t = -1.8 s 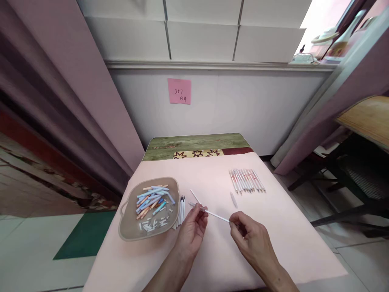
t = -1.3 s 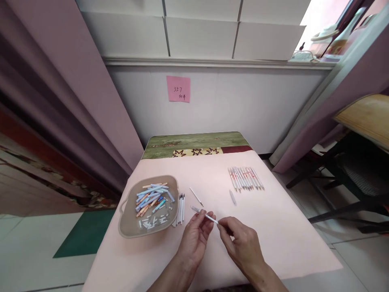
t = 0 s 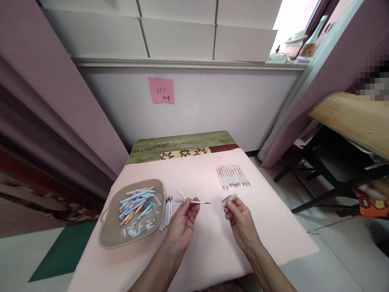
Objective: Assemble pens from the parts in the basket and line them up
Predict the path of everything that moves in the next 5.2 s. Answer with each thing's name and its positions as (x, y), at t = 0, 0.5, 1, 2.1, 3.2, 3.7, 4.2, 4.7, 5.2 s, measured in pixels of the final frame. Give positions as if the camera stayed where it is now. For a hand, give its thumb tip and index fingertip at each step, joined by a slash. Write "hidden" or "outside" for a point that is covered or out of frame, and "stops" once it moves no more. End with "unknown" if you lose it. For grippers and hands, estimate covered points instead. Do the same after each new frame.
grey-blue pen top section: (181, 201) (188, 199) (194, 199) (196, 200) (203, 199) (204, 200) (206, 203) (215, 174) (213, 176)
white pen refill: (199, 203) (205, 203) (208, 204) hidden hidden hidden hidden hidden hidden
grey-blue pen barrel: (229, 200) (231, 206) (222, 211) (219, 211) (220, 214) (215, 217) (216, 220) (219, 182) (217, 184)
left hand: (190, 201)/(189, 200) (197, 199)/(197, 199) (204, 201)/(203, 202) (207, 202)/(204, 203) (211, 201)/(209, 204) (213, 206)/(211, 209) (213, 216)/(209, 213) (207, 237)/(210, 234) (205, 240)/(209, 237)
right hand: (227, 201)/(226, 201) (228, 207)/(230, 204) (219, 212)/(219, 209) (221, 213)/(221, 214) (219, 217)/(222, 214) (217, 225)/(218, 223) (219, 222)/(219, 228) (220, 185)/(221, 187) (208, 193)/(210, 195)

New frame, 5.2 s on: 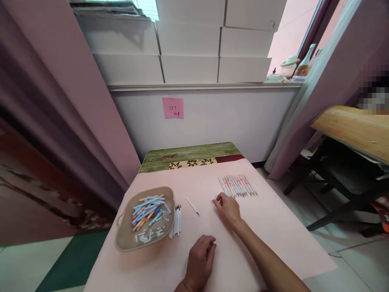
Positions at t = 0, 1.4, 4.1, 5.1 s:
left hand: (214, 247)/(219, 244) (181, 262)/(183, 252) unknown
right hand: (216, 200)/(218, 203) (191, 231)/(190, 235) (252, 190)/(255, 184) (246, 193)/(248, 180)

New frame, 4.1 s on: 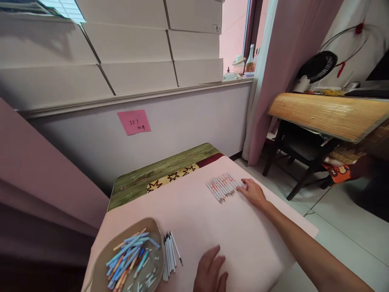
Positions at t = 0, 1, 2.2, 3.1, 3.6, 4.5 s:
bunch of white pen refills: (170, 255) (170, 255) (170, 255) (177, 258) (172, 264) (172, 264)
beige plastic basket of pen parts: (128, 261) (128, 261) (128, 261) (137, 270) (128, 282) (128, 282)
right hand: (240, 187)/(240, 181) (235, 192)/(233, 179) (197, 264)/(197, 269) (178, 272)/(177, 245) (186, 256)/(185, 233) (199, 247)/(189, 215)

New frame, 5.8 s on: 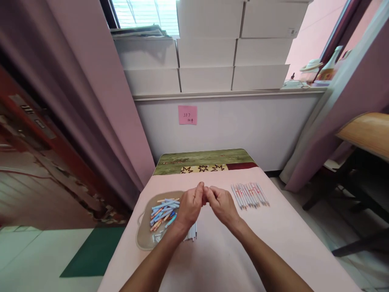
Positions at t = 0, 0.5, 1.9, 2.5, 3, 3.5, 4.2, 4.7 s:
left hand: (201, 184)/(206, 202) (205, 204)/(204, 214) (191, 250)/(195, 251) (144, 242)/(146, 239) (154, 231)/(144, 215) (144, 235)/(141, 230) (158, 265)/(159, 262) (196, 256)/(196, 238)
right hand: (207, 188)/(208, 202) (210, 211)/(212, 217) (211, 239)/(213, 244) (201, 226)/(203, 231) (197, 216)/(198, 221) (199, 222)/(198, 220) (198, 233)/(194, 228) (199, 230)/(197, 224)

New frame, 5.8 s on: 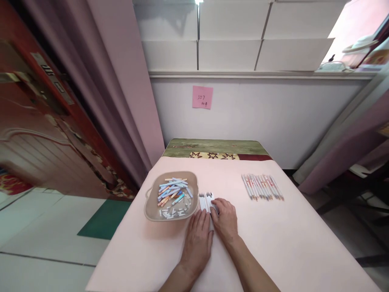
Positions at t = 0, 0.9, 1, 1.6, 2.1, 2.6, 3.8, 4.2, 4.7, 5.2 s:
white pen refill: (201, 205) (201, 205) (201, 205) (220, 199) hidden hidden hidden hidden hidden hidden
left hand: (209, 231)/(212, 213) (208, 232)/(210, 216) (208, 232)/(210, 216) (208, 232)/(212, 217) (208, 231)/(209, 211) (208, 231)/(212, 215) (205, 230)/(206, 212) (207, 229)/(207, 213) (211, 221)/(212, 207) (195, 242)/(204, 227)
right hand: (214, 207)/(211, 202) (202, 185)/(205, 181) (204, 185)/(207, 183) (223, 185)/(221, 186) (217, 212)/(210, 208) (216, 205)/(218, 209) (207, 207)/(211, 211) (219, 203)/(220, 207) (221, 207)/(221, 214) (224, 210)/(223, 215)

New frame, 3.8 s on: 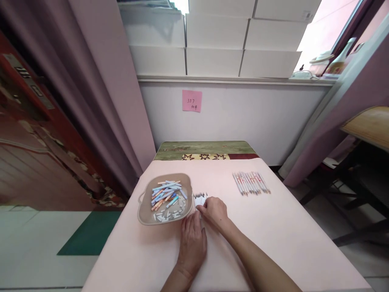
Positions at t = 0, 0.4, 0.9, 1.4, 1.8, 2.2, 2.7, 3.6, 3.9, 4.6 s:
bunch of white pen refills: (201, 201) (201, 201) (205, 204) (206, 207) stops
turquoise pen top section: (173, 201) (173, 201) (173, 201) (173, 201) (173, 201) (173, 201) (178, 196) (135, 207) (143, 204) (144, 206)
left hand: (200, 229)/(200, 211) (203, 228)/(202, 212) (206, 220)/(206, 206) (191, 240)/(200, 225) (148, 208)/(134, 203) (157, 209)/(142, 207) (175, 195)/(178, 197) (140, 205)/(139, 202) (145, 204)/(144, 201) (145, 204)/(144, 203)
right hand: (202, 206)/(206, 210) (213, 201)/(214, 206) (215, 206)/(216, 212) (218, 207)/(217, 212) (218, 206)/(217, 211) (216, 207)/(217, 211) (215, 207)/(215, 212) (205, 186)/(205, 191) (183, 186)/(182, 188) (174, 199)/(174, 194)

